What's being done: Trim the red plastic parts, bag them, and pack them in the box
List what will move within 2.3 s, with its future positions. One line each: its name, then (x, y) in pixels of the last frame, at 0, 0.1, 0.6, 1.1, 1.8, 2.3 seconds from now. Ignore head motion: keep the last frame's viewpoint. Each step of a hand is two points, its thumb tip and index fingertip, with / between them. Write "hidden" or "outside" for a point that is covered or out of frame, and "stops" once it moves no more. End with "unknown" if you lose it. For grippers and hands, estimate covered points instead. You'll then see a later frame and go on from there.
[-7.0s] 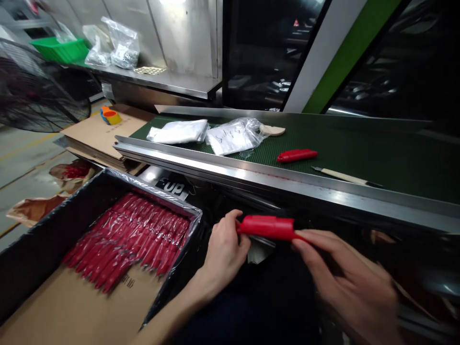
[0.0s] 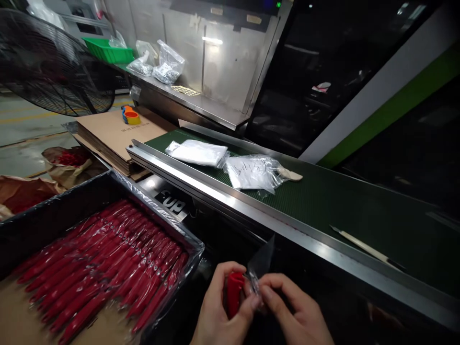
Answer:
red plastic part: (234, 291) (233, 296) (285, 308) outside (282, 343) (271, 314)
small clear plastic bag: (259, 265) (262, 274) (269, 323) (286, 281) (275, 305) (252, 282)
left hand: (262, 293)/(244, 273) (256, 289)/(242, 276) (249, 310)/(249, 279) (258, 289)/(253, 294) (257, 298)/(260, 303) (249, 298)/(249, 299)
right hand: (262, 288)/(256, 295) (270, 288)/(265, 287) outside/(311, 332) outside outside outside/(285, 342)

